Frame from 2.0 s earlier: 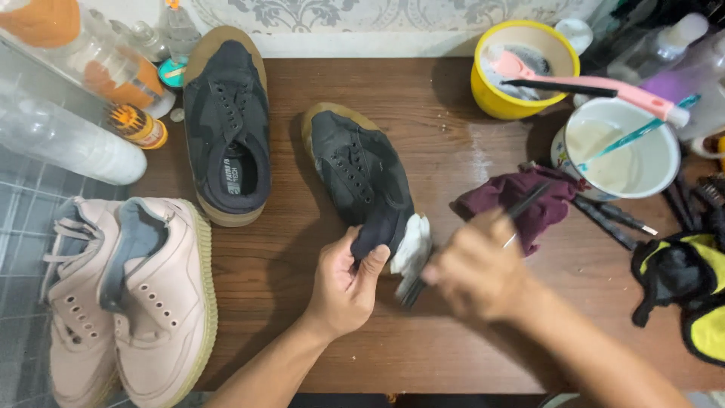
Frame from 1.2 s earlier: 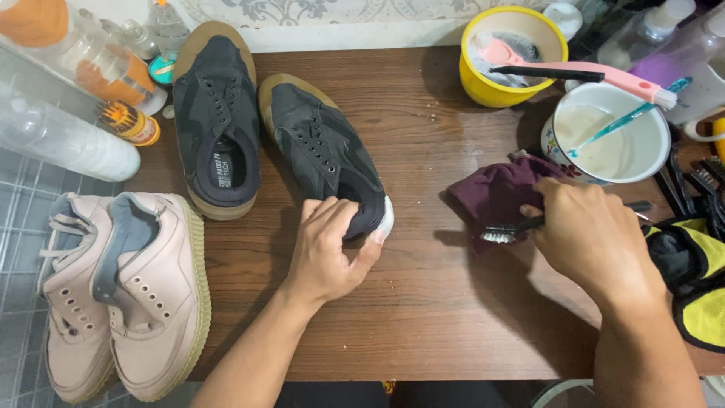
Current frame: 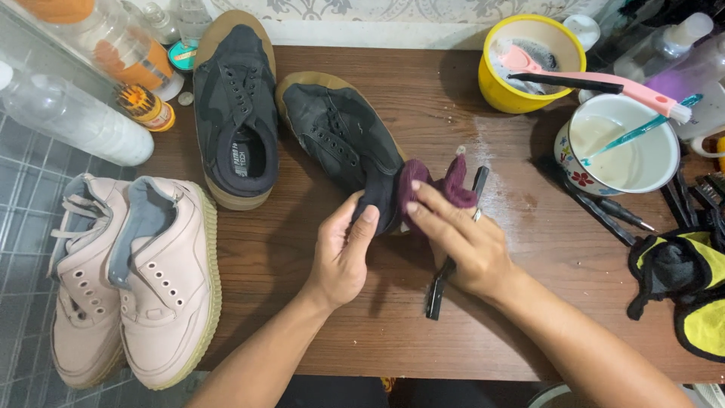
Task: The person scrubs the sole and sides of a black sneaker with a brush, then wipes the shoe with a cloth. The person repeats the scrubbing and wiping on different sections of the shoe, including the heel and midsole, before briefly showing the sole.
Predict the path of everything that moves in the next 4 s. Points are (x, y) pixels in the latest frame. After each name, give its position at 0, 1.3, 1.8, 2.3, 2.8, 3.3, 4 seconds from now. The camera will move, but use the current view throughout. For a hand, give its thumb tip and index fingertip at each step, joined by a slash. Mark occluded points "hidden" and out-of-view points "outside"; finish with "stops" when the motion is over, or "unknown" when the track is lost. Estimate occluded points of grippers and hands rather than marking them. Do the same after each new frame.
black sneaker with gum sole: (343, 147) (368, 161) (366, 154) (374, 161) (388, 162) (469, 179) (360, 234)
black scrubbing brush: (457, 243) (462, 264) (470, 288) (528, 217) (520, 226) (516, 222) (531, 231)
maroon cloth: (436, 193) (446, 220) (449, 248) (503, 213) (543, 186) (576, 197) (573, 201)
left hand: (374, 207)/(399, 192) (379, 217)/(404, 213) (355, 204)/(384, 188) (416, 270)/(406, 206) (398, 228)/(393, 228) (475, 194)/(459, 156) (377, 133)/(375, 134)
right hand: (426, 227)/(406, 210) (432, 247)/(419, 234) (429, 277)/(414, 269) (484, 198)/(495, 181) (496, 211)/(503, 216) (503, 211)/(517, 219) (523, 228)/(535, 225)

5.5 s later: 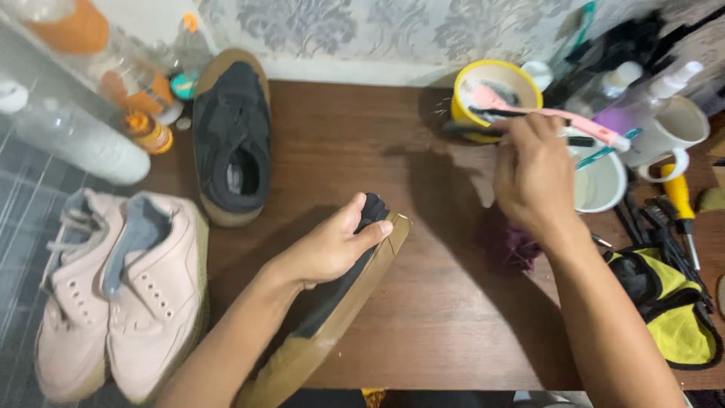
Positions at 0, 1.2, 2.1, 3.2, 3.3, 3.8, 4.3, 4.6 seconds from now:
black scrubbing brush: (519, 135) (427, 192) (427, 194) (437, 202) (431, 214) (439, 204) (453, 200) (450, 201)
left hand: (385, 217)/(353, 188) (388, 227)/(380, 236) stops
right hand: (511, 141)/(494, 133) (403, 193)/(420, 207) (404, 192)/(422, 208) (420, 194)/(433, 214) (406, 207)/(423, 233) (413, 206)/(428, 227) (426, 193)/(445, 216) (423, 198)/(441, 218)

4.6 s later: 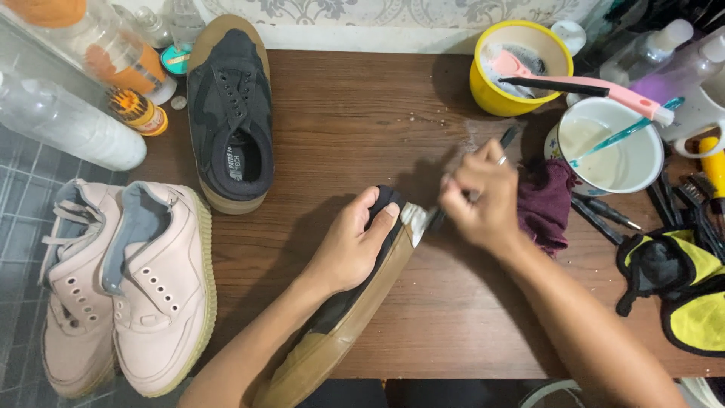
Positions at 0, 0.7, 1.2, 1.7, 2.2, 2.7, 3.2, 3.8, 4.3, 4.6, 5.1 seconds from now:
black sneaker with gum sole: (346, 298) (358, 312) (368, 316) (366, 314) (365, 312) (362, 306) (361, 308) (362, 312) (361, 306) (359, 296) (364, 290)
black scrubbing brush: (469, 184) (461, 187) (462, 190) (450, 199) (470, 183) (471, 182) (446, 214) (451, 210) (451, 218) (446, 211) (446, 199)
left hand: (393, 205)/(393, 216) (406, 218)/(401, 232) (411, 221)/(408, 237) (407, 216)/(406, 234) (401, 215)/(403, 228) (390, 204)/(396, 217) (391, 202)/(400, 214) (397, 212)/(396, 223) (391, 208)/(388, 218) (379, 186)/(380, 195) (366, 181)/(370, 192)
right hand: (439, 180)/(458, 202) (425, 202)/(446, 213) (425, 201)/(446, 213) (412, 214)/(435, 228) (435, 188)/(454, 206) (431, 188)/(452, 205) (401, 228)/(421, 239) (407, 221)/(430, 231) (413, 226)/(434, 247) (411, 210)/(434, 238) (416, 192)/(432, 219)

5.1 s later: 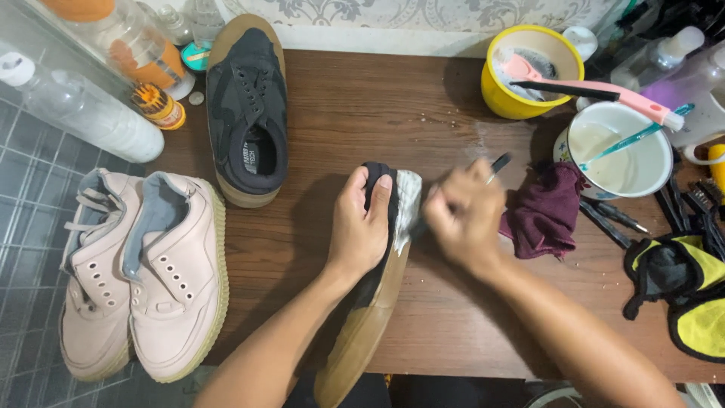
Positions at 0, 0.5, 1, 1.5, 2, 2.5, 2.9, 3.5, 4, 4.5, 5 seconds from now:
black sneaker with gum sole: (374, 283) (377, 279) (373, 277) (378, 278) (376, 276) (369, 280) (371, 281) (383, 265) (390, 266) (389, 265) (377, 266)
black scrubbing brush: (458, 196) (448, 200) (434, 243) (447, 215) (434, 245) (472, 184) (474, 165) (493, 157) (611, 83) (611, 82) (458, 182)
left hand: (379, 177)/(382, 188) (371, 176)/(376, 186) (369, 175)/(372, 184) (371, 175)/(373, 181) (368, 175)/(373, 182) (399, 178)/(403, 184) (405, 180)/(412, 188) (414, 164)/(408, 177) (426, 174)/(417, 191) (429, 184)/(431, 189) (408, 177)/(415, 176)
right hand: (428, 188)/(443, 216) (424, 191)/(440, 218) (408, 239)/(424, 262) (422, 205)/(438, 230) (406, 242)/(429, 265) (447, 173)/(461, 200) (450, 159)/(464, 181) (468, 149)/(482, 167) (569, 64)/(585, 82) (582, 67)/(581, 81) (417, 190)/(442, 209)

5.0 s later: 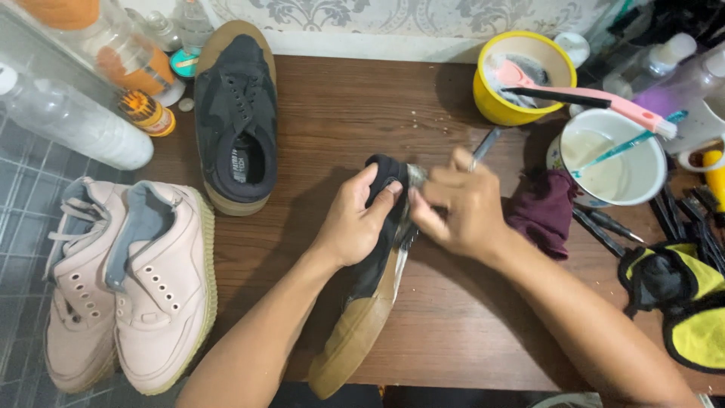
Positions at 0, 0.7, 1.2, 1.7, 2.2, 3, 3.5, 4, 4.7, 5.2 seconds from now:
black scrubbing brush: (450, 189) (471, 159) (455, 170) (435, 202) (419, 234) (427, 237) (425, 246) (425, 254) (474, 171) (477, 162)
left hand: (399, 183)/(407, 183) (398, 187)/(406, 186) (396, 185)/(391, 185) (381, 181)/(378, 188) (383, 183)/(380, 187) (384, 182)/(381, 185) (382, 180)/(373, 170) (383, 182)/(373, 169) (392, 188)/(391, 187) (401, 197)/(398, 203)
right hand: (408, 197)/(434, 216) (429, 157)/(457, 186) (416, 170)/(446, 194) (400, 203)/(426, 225) (388, 232)/(411, 256) (396, 231)/(417, 260) (398, 241)/(421, 270) (391, 245)/(422, 278) (448, 165)/(465, 193) (437, 163)/(460, 187)

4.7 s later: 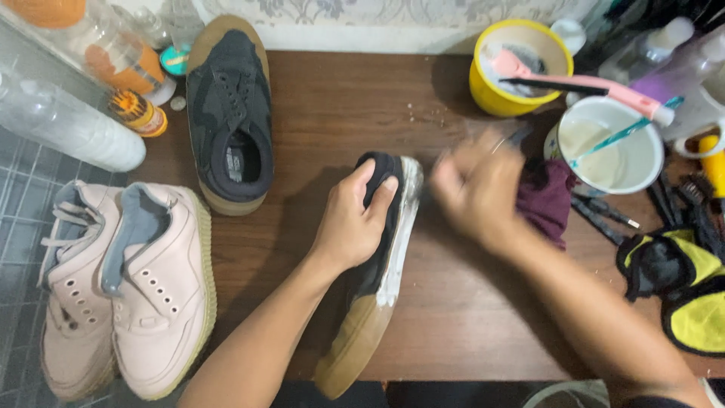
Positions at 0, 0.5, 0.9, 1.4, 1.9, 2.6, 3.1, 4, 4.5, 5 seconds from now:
black sneaker with gum sole: (369, 272) (366, 276) (366, 276) (369, 271) (366, 271) (367, 269) (367, 270) (342, 231) (354, 235) (390, 261)
black scrubbing brush: (470, 164) (474, 155) (467, 163) (447, 175) (427, 221) (475, 159) (445, 199) (558, 92) stops
maroon cloth: (544, 202) (544, 202) (544, 202) (544, 202) (544, 202) (544, 202) (544, 202) (544, 202) (524, 245) outside
left hand: (389, 184)/(388, 183) (398, 192)/(395, 200) (398, 195)/(399, 200) (388, 180)/(385, 194) (385, 181)/(384, 194) (389, 184)/(390, 178) (390, 183)/(393, 185) (341, 143)/(363, 130) (332, 148)/(341, 127) (388, 273)/(384, 230)
right hand: (444, 159)/(463, 186) (433, 158)/(457, 181) (424, 170)/(454, 192) (408, 177)/(439, 199) (387, 229)/(415, 252) (438, 160)/(457, 182) (408, 205)/(431, 227) (538, 134)/(555, 110) (523, 217)/(543, 195) (429, 341)/(441, 319)

